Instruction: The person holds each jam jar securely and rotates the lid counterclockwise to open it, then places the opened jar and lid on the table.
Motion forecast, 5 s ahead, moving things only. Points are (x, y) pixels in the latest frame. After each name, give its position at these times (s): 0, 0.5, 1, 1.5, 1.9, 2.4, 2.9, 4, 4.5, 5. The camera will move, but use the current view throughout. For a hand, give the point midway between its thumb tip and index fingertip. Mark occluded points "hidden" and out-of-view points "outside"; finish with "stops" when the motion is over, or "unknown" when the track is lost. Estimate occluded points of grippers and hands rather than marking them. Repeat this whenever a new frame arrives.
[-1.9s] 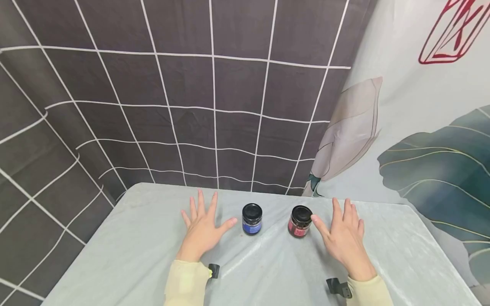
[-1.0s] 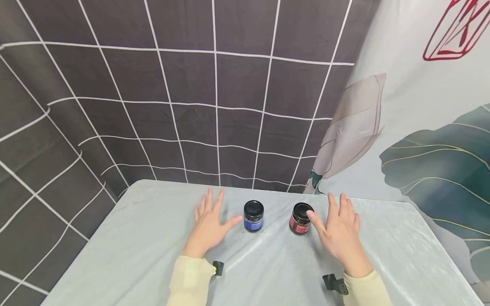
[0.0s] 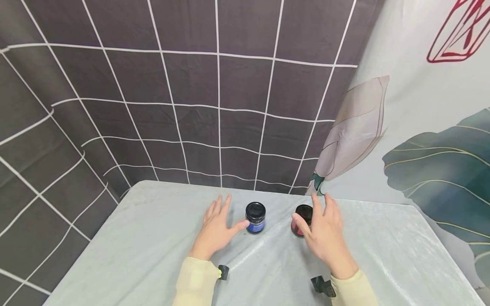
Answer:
right hand: (308, 205) (296, 207) (288, 208) (282, 208) (277, 208) (270, 207) (265, 207) (260, 207) stops

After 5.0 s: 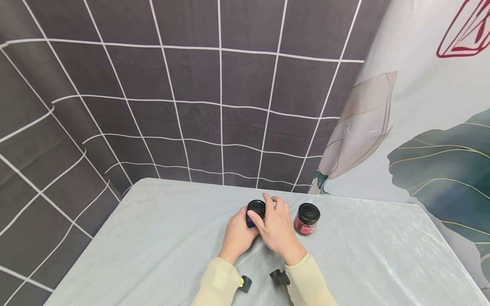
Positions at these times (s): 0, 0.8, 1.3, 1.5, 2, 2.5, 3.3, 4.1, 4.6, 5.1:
left hand: (260, 215) (257, 210) stops

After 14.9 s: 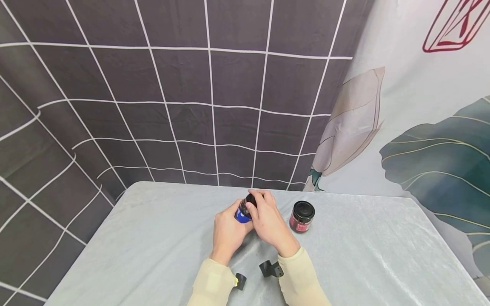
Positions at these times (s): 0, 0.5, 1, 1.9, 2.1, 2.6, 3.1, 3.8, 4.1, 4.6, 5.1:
left hand: (257, 211) (256, 211) (256, 212) (255, 211) (255, 211) (253, 211) (251, 211) (248, 210) (248, 210) stops

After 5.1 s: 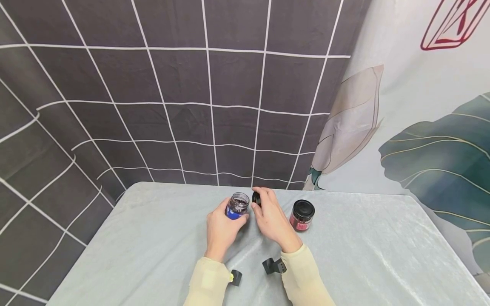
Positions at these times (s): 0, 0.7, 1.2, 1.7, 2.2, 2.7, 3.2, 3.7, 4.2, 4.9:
black lid of the blue-labeled jar: (257, 198) (258, 200) (258, 200) (257, 200) (256, 200) (256, 203) (256, 203) (255, 205) (254, 207) (253, 210)
left hand: (244, 208) (241, 207) (238, 206) (236, 206) stops
right hand: (255, 196) (256, 197) (256, 197) (256, 197) (255, 198) (255, 200) (255, 202) (254, 204) (254, 205) (254, 208)

